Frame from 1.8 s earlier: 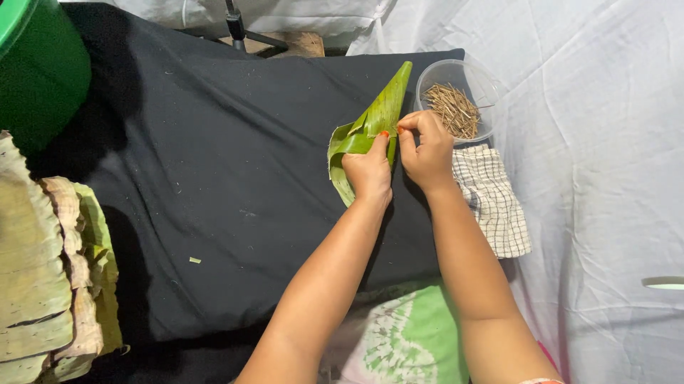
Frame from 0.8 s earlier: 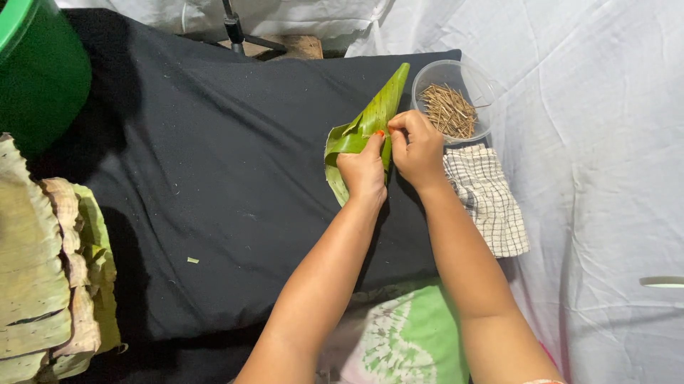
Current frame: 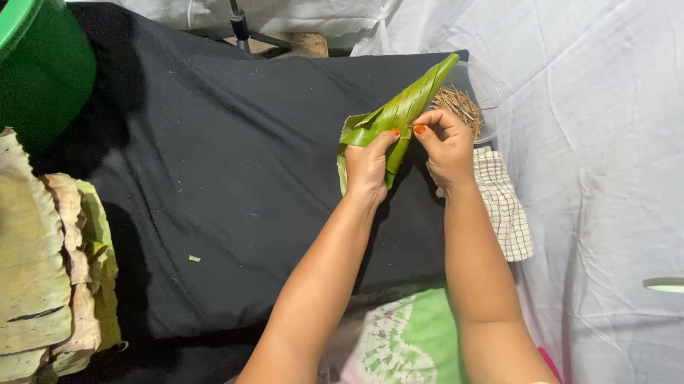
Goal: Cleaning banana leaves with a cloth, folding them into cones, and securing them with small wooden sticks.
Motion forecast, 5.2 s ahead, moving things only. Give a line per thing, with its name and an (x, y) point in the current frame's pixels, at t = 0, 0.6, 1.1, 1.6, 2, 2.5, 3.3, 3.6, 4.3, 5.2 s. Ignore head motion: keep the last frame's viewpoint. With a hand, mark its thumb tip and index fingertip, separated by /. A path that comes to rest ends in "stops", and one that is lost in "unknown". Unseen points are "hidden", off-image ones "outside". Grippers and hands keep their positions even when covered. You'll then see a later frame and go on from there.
banana leaf cone: (393, 117) (397, 115) (402, 111) (424, 126) (407, 100) (368, 80) (474, 102) (464, 112) (294, 108) hidden
small wooden stick: (409, 128) (407, 134) (413, 131) (393, 113) (375, 98) (351, 78) (452, 119) (452, 119) (314, 78) hidden
left hand: (395, 132)/(382, 124) (398, 129)/(387, 122) (402, 130)/(389, 121) (404, 131)/(399, 120) (353, 114)/(319, 104) (398, 122)/(357, 94) (434, 175)/(431, 144) (411, 153)/(414, 146) (239, 140)/(251, 126) outside
right hand: (412, 124)/(414, 124) (409, 121)/(414, 120) (425, 116)/(438, 110) (474, 106)/(480, 97) (472, 112)/(483, 104) (396, 158)/(419, 127) (495, 117)/(478, 88) (532, 118)/(484, 81) (409, 69)/(359, 38) unknown

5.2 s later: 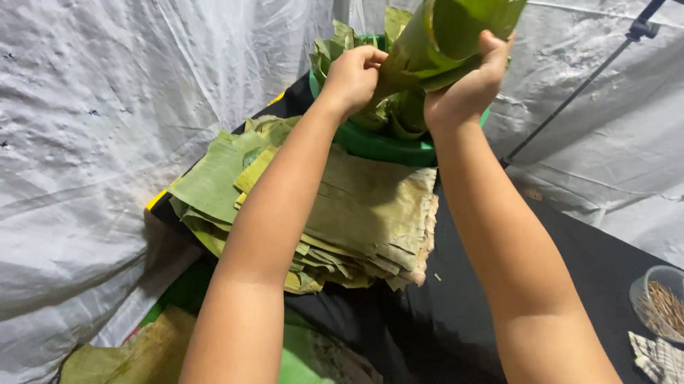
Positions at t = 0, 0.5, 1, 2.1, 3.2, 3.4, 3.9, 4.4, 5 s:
banana leaf cone: (440, 45) (439, 65) (439, 65) (439, 65) hidden hidden hidden hidden hidden
green plastic basin of leaf cones: (398, 115) (398, 115) (398, 114) (393, 109) (396, 96) (389, 130) stops
olive banana leaf sheet with slits: (358, 203) (358, 203) (358, 203) (358, 203) (358, 203) (358, 203) (325, 191) (329, 207) (112, 293)
left hand: (377, 71)/(390, 63) (352, 90)/(361, 64) (326, 108)/(319, 109) (318, 115)/(319, 117) (394, 142)/(387, 141) (360, 154)/(355, 148) (262, 191)/(244, 179) (239, 193)/(238, 190) (24, 373)/(9, 372)
right hand: (490, 38)/(486, 11) (396, 56)/(395, 32) (471, 138)/(487, 137) (462, 130)/(465, 128) (458, 134)/(462, 129) (460, 153)/(463, 141) (421, 212)/(420, 193) (407, 231)/(411, 210) (270, 318)/(251, 293)

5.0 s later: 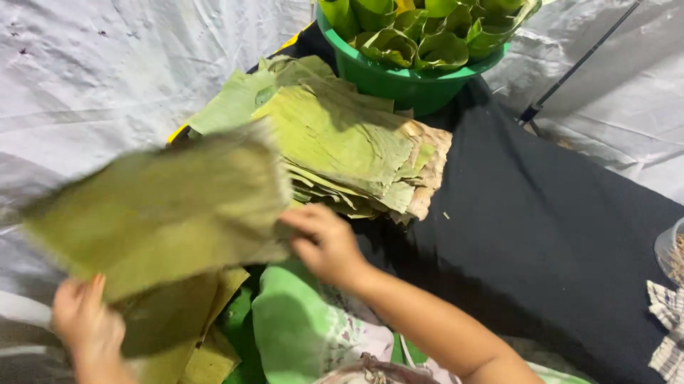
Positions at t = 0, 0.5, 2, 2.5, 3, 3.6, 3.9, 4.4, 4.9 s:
olive banana leaf sheet with slits: (166, 208) (168, 330) (115, 330) (115, 330) (115, 330) (115, 330) (115, 330) (115, 330) hidden
light green banana leaf sheet: (333, 133) (333, 133) (340, 124) (255, 149) (166, 311) stops
yellow-green banana leaf sheet with folded corner: hidden hidden hidden (328, 136) (328, 136) (328, 136) (339, 129) (330, 131) (171, 269)
left hand: (98, 280)/(87, 279) outside (267, 130)/(267, 123) (173, 181)/(167, 171) (136, 362)/(129, 359) (257, 144)/(242, 138) (276, 149)/(257, 148) (252, 148)/(252, 139) (116, 312)/(106, 310)
right hand: (300, 241)/(283, 217) (278, 279)/(261, 263) (407, 175)/(412, 154) (354, 203)/(340, 182) (305, 233)/(288, 226) (415, 168)/(431, 158) (406, 180)/(423, 166) (418, 175)/(428, 159) (293, 254)/(276, 243)

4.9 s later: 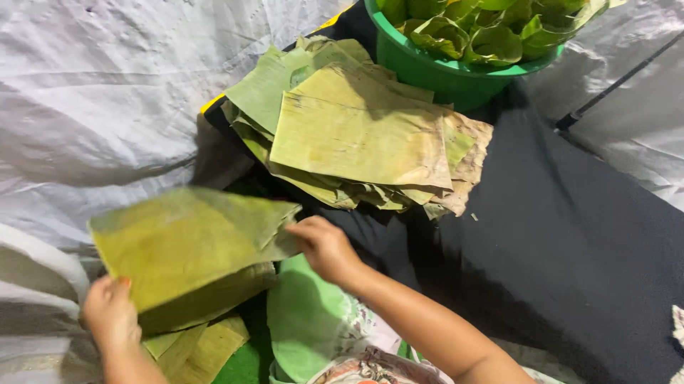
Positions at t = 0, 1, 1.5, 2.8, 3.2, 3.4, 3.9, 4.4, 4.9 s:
yellow-green banana leaf sheet with folded corner: (187, 243) (170, 283) (170, 283) (170, 283) (170, 283) (170, 283) (170, 283) (170, 283) hidden
pale banana leaf sheets with brown ends: (363, 128) (361, 129) (382, 116) (444, 114) (412, 139) (417, 145) (417, 159) (271, 203) (167, 310)
left hand: (127, 279)/(117, 275) (284, 144)/(270, 131) (303, 75)/(312, 62) (338, 73)/(333, 57) (345, 123)/(321, 101) (348, 129)/(346, 120) (334, 138)/(342, 124) (176, 217)/(177, 212) (70, 358)/(84, 348)
right hand: (306, 242)/(291, 229) (433, 166)/(441, 142) (428, 176)/(442, 153) (508, 160)/(541, 136) (472, 186)/(503, 157) (475, 190)/(515, 160) (479, 195)/(501, 178) (377, 214)/(381, 182) (276, 264)/(268, 233)

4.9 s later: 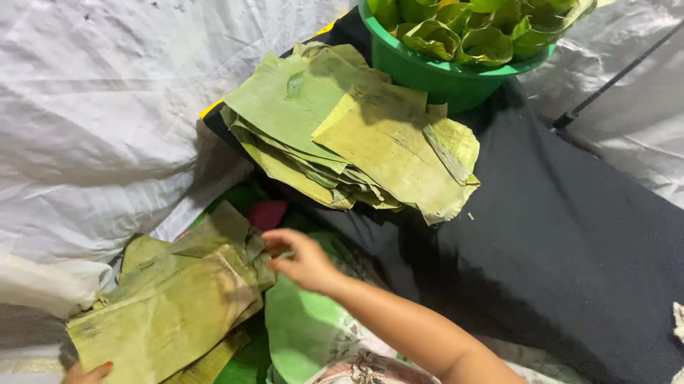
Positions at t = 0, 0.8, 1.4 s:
pale banana leaf sheets with brown ends: (169, 315) (170, 300) (170, 300)
small torn banana leaf piece: (447, 155) (447, 155) (456, 138)
left hand: (73, 365)/(87, 355) (348, 144)/(327, 126) (398, 168)/(411, 162)
right hand: (274, 264)/(266, 234) (446, 203)/(466, 182) (450, 203)/(476, 179)

